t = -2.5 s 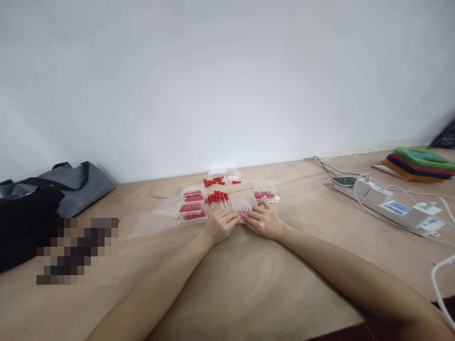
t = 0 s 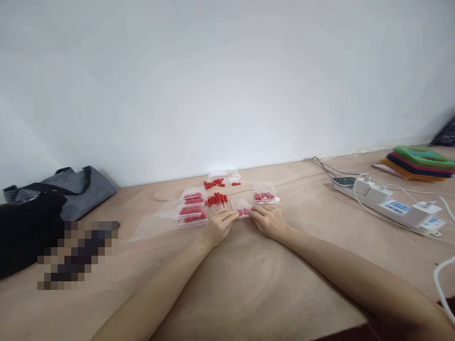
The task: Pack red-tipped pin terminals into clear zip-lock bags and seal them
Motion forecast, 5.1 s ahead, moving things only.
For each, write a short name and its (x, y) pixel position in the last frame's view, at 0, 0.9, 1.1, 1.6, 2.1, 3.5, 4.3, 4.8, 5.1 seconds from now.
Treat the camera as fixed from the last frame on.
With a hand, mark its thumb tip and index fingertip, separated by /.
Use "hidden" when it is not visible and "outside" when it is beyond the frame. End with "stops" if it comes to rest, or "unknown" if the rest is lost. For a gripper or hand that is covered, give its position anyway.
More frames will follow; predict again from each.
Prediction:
clear zip bag of red pins: (242, 207) (261, 194) stops
clear zip-lock bag: (154, 227) (154, 227) (154, 227) (149, 233) (188, 272) (209, 244) stops
red-tipped pin terminal: hidden hidden hidden hidden (230, 203) (250, 216) stops
left hand: (235, 219)/(242, 217) (202, 236)/(207, 230) (181, 227)/(185, 222) (164, 236)/(158, 229) (187, 298)/(196, 268) (230, 255)/(229, 228) (236, 253)/(234, 231) (234, 248)/(234, 233) (233, 246)/(234, 233)
right hand: (252, 216)/(249, 216) (265, 202)/(263, 198) (255, 212)/(252, 207) (227, 222)/(223, 211) (230, 219)/(227, 215) (251, 214)/(254, 200) (247, 214)/(254, 206) (251, 212)/(258, 205) (251, 211)/(258, 205)

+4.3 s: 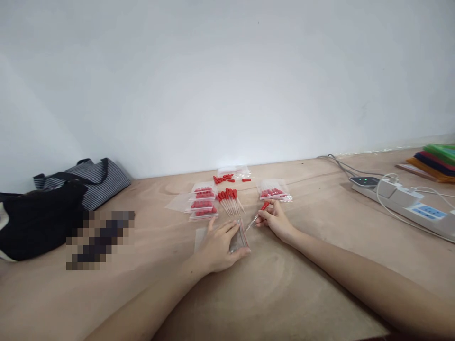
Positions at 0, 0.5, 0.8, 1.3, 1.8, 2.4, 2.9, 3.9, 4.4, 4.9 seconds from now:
clear zip-lock bag: (222, 239) (221, 237) (221, 238) (221, 239) (221, 239) (221, 239) (224, 239) (229, 236) stops
red-tipped pin terminal: (258, 215) (261, 213) (261, 213) (260, 214) (260, 215) (257, 218) (246, 227) (241, 237) (236, 238) (234, 239)
left hand: (247, 248)/(244, 226) (245, 243)/(244, 229) (244, 241)/(244, 229) (240, 235)/(244, 232) (238, 234)/(244, 234) (238, 232)/(244, 230) (228, 248)/(240, 229) (234, 250)/(238, 228) stops
right hand: (258, 211)/(265, 203) (262, 208)/(270, 202) (262, 208)/(270, 202) (262, 209)/(270, 202) (261, 211)/(268, 204) (255, 214)/(264, 208) (248, 225)/(254, 222) (252, 235)/(249, 233) (248, 228)/(248, 231) unknown

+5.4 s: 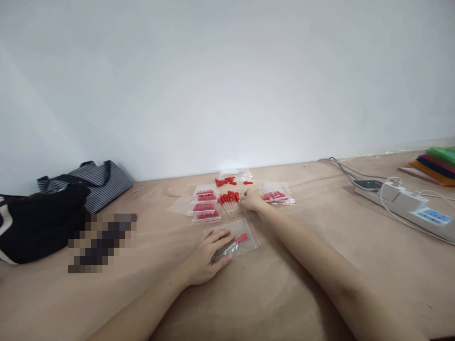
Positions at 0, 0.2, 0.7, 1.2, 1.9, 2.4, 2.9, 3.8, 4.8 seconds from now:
red-tipped pin terminal: hidden (242, 202) (268, 210) (258, 224) (247, 243) (238, 245) hidden hidden hidden
red-tipped pin terminal: hidden hidden hidden hidden hidden hidden (239, 199) (266, 216) (238, 235)
right hand: (241, 205)/(242, 200) (242, 202)/(243, 194) (267, 211)/(274, 196) (259, 219)/(263, 215) (260, 239)/(261, 239) (252, 234)/(251, 236) (236, 195)/(236, 194) (272, 203)/(274, 202) (248, 229)/(249, 233)

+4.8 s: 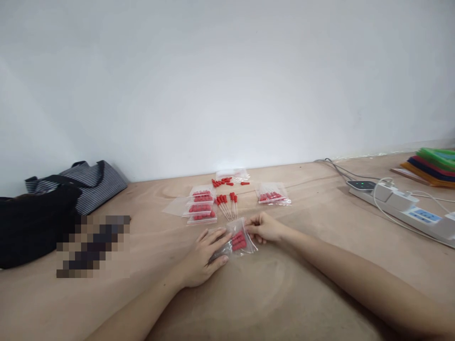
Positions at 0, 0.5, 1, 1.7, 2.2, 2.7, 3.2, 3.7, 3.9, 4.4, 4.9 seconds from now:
red-tipped pin terminal: hidden (234, 202) (250, 202) (264, 216) (263, 215) (245, 226) (232, 236) hidden hidden hidden hidden
red-tipped pin terminal: hidden hidden (236, 206) (236, 206) (236, 206) (236, 206) (236, 206) (236, 206) (236, 206) (236, 206) (247, 210)
right hand: (244, 230)/(245, 234) (229, 197)/(234, 199) (253, 184)/(254, 184) (271, 198)/(274, 200) (269, 200)/(273, 203) (248, 220)/(253, 220) (241, 229)/(242, 229) (242, 235)/(241, 239) (242, 233)/(244, 238) (238, 206)/(240, 205) unknown

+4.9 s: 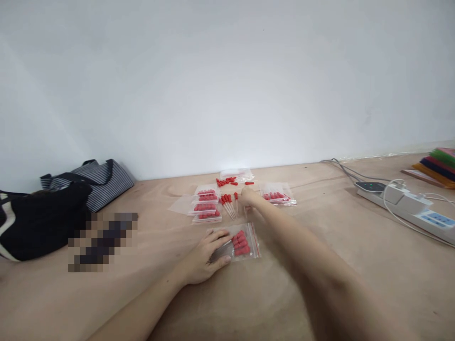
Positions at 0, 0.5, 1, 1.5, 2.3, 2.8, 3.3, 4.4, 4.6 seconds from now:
red-tipped pin terminal: (253, 210) (269, 216) (268, 216) (245, 228) (237, 233) hidden hidden hidden hidden
left hand: (229, 258)/(235, 238) (230, 256)/(234, 235) (230, 256)/(237, 236) (230, 257)/(238, 238) (231, 258)/(238, 237) (230, 257)/(238, 237) (230, 257)/(237, 236) (229, 255)/(229, 225) (230, 255)/(234, 230)

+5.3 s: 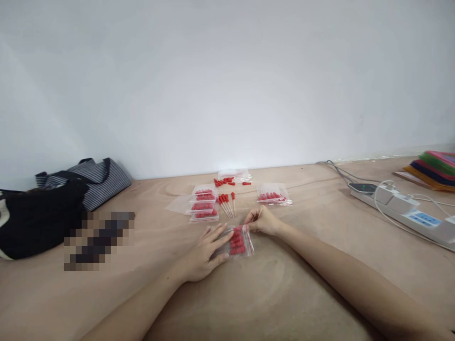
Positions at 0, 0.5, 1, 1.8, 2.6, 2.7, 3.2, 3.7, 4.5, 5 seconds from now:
clear zip-lock bag: (232, 242) (231, 241) (232, 243) (234, 242) (230, 241) (231, 243) (276, 236) (260, 220) (255, 217) (255, 214)
left hand: (228, 254)/(235, 233) (228, 257)/(236, 240) (229, 257)/(233, 231) (228, 257)/(237, 239) (229, 259)/(231, 231) (229, 261)/(233, 234) (251, 277)/(259, 254) (254, 229)/(251, 215) (248, 235)/(251, 227) (247, 229)/(248, 228)
right hand: (241, 229)/(246, 226) (239, 227)/(242, 225) (237, 231)/(242, 226) (243, 227)/(246, 227) (245, 228)/(248, 229) (247, 231)/(249, 232) (290, 225)/(294, 227) (283, 230)/(278, 229) (272, 230)/(268, 230) (271, 223)/(268, 224)

